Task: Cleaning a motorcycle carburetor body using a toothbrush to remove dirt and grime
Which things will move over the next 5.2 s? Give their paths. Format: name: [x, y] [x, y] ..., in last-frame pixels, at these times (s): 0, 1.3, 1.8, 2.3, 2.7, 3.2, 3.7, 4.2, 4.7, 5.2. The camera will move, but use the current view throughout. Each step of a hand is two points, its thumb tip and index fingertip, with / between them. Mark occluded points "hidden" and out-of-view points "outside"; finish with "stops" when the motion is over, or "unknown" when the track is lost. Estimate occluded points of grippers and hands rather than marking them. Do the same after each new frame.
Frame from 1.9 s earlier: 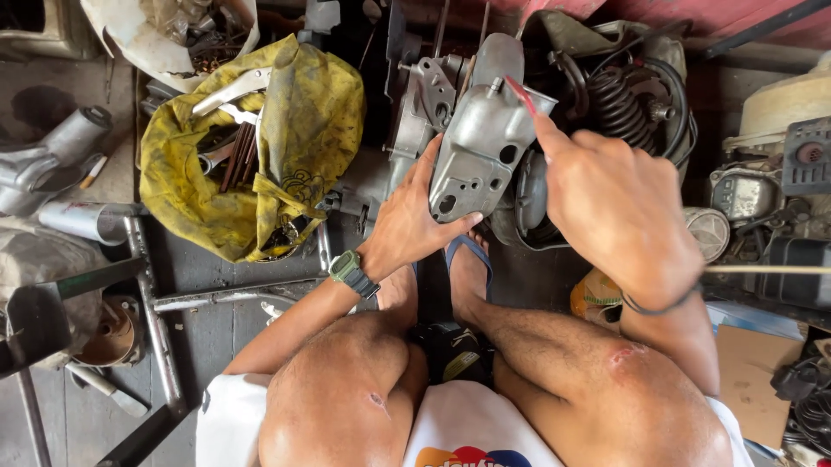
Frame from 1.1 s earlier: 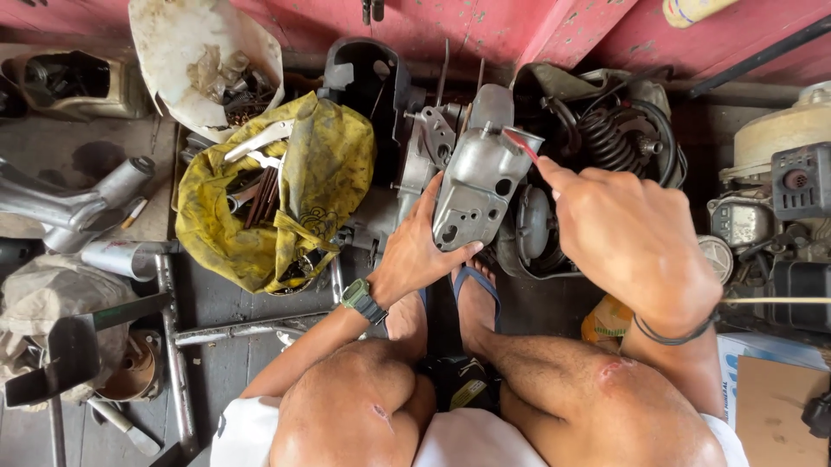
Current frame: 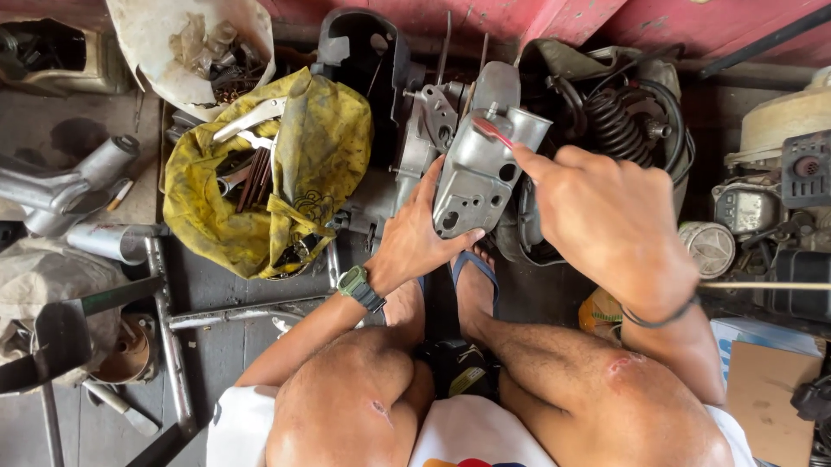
red toothbrush: [504, 139] [506, 144] [524, 195] [528, 191] [533, 208] [512, 223] [531, 210] [524, 218] [514, 220] [537, 194]
left hand: [475, 239]/[436, 158] [474, 242]/[442, 160] [477, 238]/[442, 164] [482, 237]/[447, 165] [478, 242]/[440, 164] [459, 210]/[441, 163] [471, 218]/[440, 165] stops
right hand: [549, 183]/[518, 145] [567, 193]/[523, 144] [548, 201]/[550, 201] [524, 190]/[556, 190] [531, 207]/[561, 205] [510, 220]/[541, 207] [527, 209]/[561, 203] [517, 217]/[553, 209] [508, 219]/[543, 208] [523, 196]/[559, 190]

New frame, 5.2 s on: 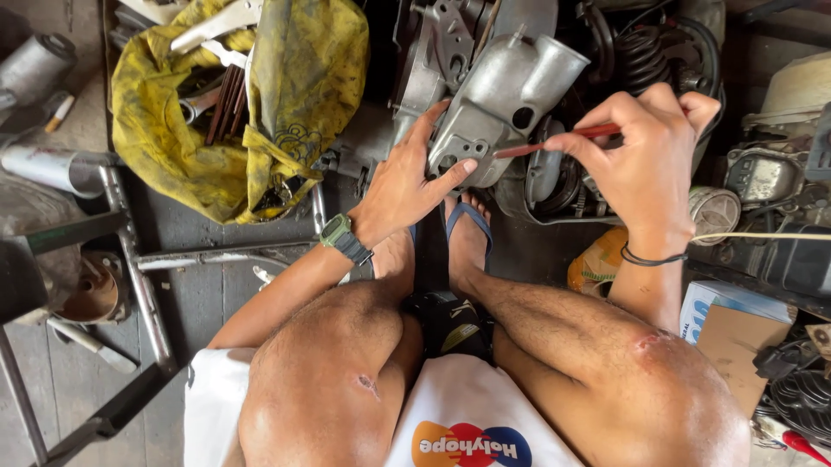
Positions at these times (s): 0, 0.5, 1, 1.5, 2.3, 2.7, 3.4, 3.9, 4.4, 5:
red toothbrush: [551, 143] [527, 158] [504, 168] [541, 139] [538, 150] [548, 141] [544, 145] [545, 139] [498, 181] [542, 142]
right hand: [535, 145]/[577, 139] [518, 162]/[558, 149] [506, 167]/[540, 146] [530, 148]/[566, 122] [528, 153]/[564, 134] [535, 152]/[574, 127] [535, 152]/[579, 130] [534, 148]/[578, 124] [503, 178]/[543, 149] [533, 146]/[578, 126]

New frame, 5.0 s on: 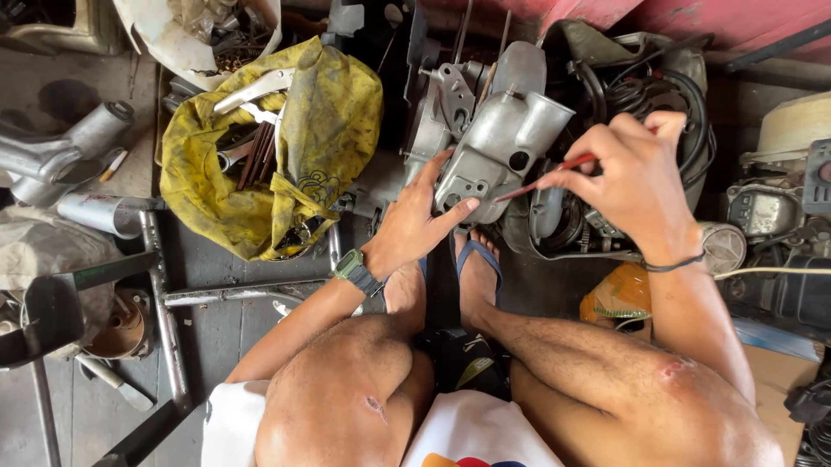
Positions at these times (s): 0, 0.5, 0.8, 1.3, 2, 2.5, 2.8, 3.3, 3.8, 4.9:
red toothbrush: [541, 182] [539, 186] [551, 185] [532, 199] [555, 185] [532, 207] [554, 193] [521, 218] [549, 199] [537, 205]
right hand: [534, 185]/[573, 167] [530, 193]/[569, 172] [542, 189]/[577, 178] [529, 201]/[561, 188] [543, 192]/[583, 180] [531, 207]/[569, 198] [547, 194]/[588, 187] [523, 216]/[559, 206] [546, 200]/[580, 197] [538, 202]/[576, 194]

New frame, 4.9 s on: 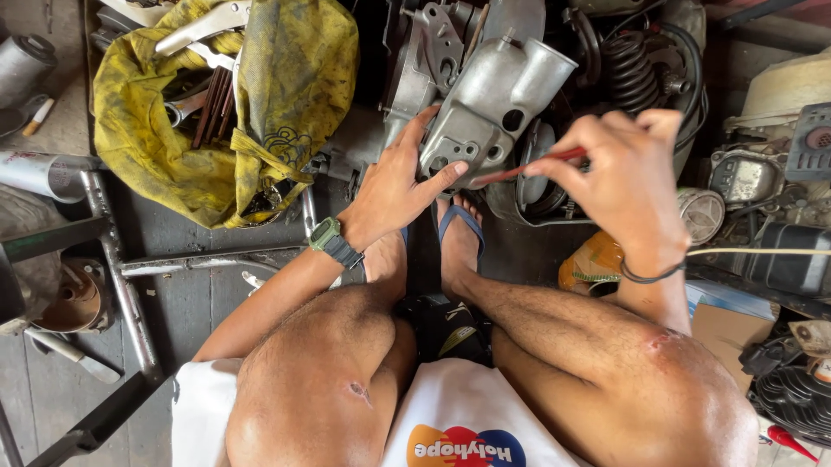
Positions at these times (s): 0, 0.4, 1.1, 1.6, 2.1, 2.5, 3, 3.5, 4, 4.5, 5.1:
silver metal carburetor housing: [487, 110] [488, 111] [487, 112] [488, 112] [488, 111] [485, 111] [486, 108] [490, 103] [490, 105] [492, 102] [491, 93]
red toothbrush: [526, 169] [534, 164] [523, 172] [542, 153] [499, 181] [497, 179] [506, 174] [496, 184] [494, 188] [514, 188] [551, 182]
left hand: [460, 169]/[431, 109] [461, 168]/[432, 109] [460, 169]/[433, 110] [461, 169]/[431, 110] [458, 168]/[431, 110] [457, 167]/[433, 110] [452, 167]/[434, 106] [461, 162]/[436, 114] [464, 168]/[435, 120] [476, 163]/[439, 123] [475, 159]/[456, 130]
right hand: [527, 166]/[567, 157] [532, 167]/[570, 158] [523, 170]/[565, 161] [534, 151]/[576, 149] [501, 179]/[539, 169] [497, 177]/[533, 162] [497, 176]/[535, 167] [490, 184]/[530, 178] [487, 189]/[526, 181] [508, 189]/[546, 185] [551, 186]/[567, 170]

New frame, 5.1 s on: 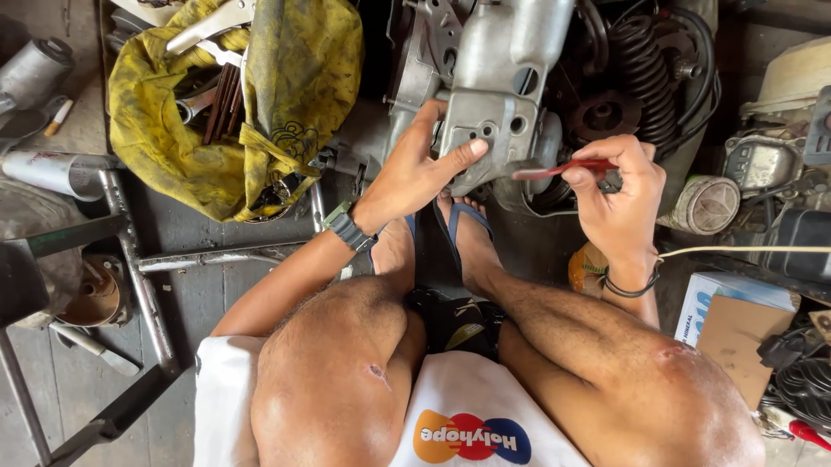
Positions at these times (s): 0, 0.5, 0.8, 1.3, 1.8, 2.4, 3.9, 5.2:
silver metal carburetor housing: [500, 80] [447, 57] [443, 57] [444, 60] [447, 66] [449, 68] [460, 69] [480, 78]
red toothbrush: [561, 169] [485, 179] [487, 180] [491, 182] [493, 184] [508, 171] [514, 168] [498, 188]
left hand: [484, 146]/[466, 119] [437, 107]/[443, 78] [457, 112]/[445, 76] [455, 112]/[438, 93] [460, 115]/[441, 95] [461, 114]/[443, 90] [466, 116]/[452, 92] [446, 120]/[466, 121]
right hand: [561, 173]/[577, 157] [501, 181]/[504, 170] [505, 179]/[506, 173] [510, 178]/[508, 171] [511, 179]/[509, 173] [525, 170]/[524, 164] [523, 174]/[522, 165] [514, 184]/[517, 176]

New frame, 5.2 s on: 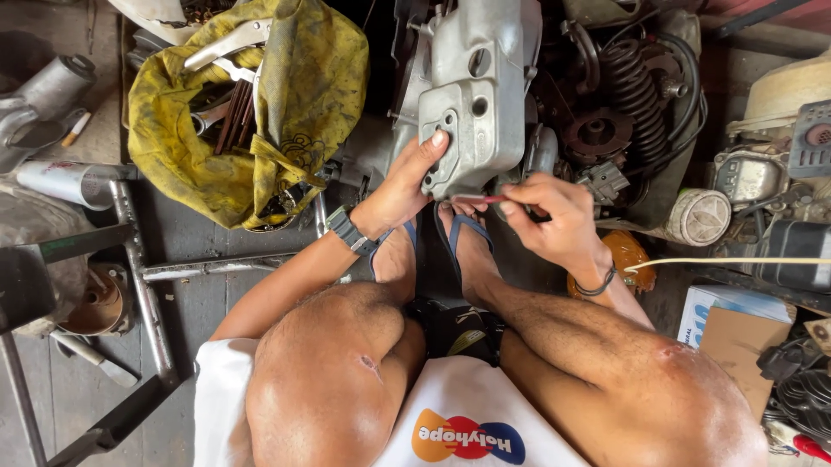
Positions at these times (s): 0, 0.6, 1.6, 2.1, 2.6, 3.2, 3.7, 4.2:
silver metal carburetor housing: [474, 96] [462, 87] [432, 76] [423, 79] [446, 91] [455, 86] [440, 85] [471, 87]
red toothbrush: [493, 198] [522, 167] [496, 156] [492, 162] [496, 161] [499, 158] stops
left hand: [442, 135]/[462, 136] [463, 145]/[446, 107] [462, 145]/[422, 106] [458, 146]/[415, 102] [468, 162]/[428, 109] [477, 166]/[433, 110] [474, 160]/[424, 105] [482, 166]/[437, 110]
right hand: [509, 195]/[511, 187] [528, 177]/[528, 173] [501, 179]/[503, 175] [498, 182]/[501, 180] [499, 183]/[502, 179] [502, 181]/[505, 178] [507, 179]/[509, 177] [509, 178]/[511, 176]

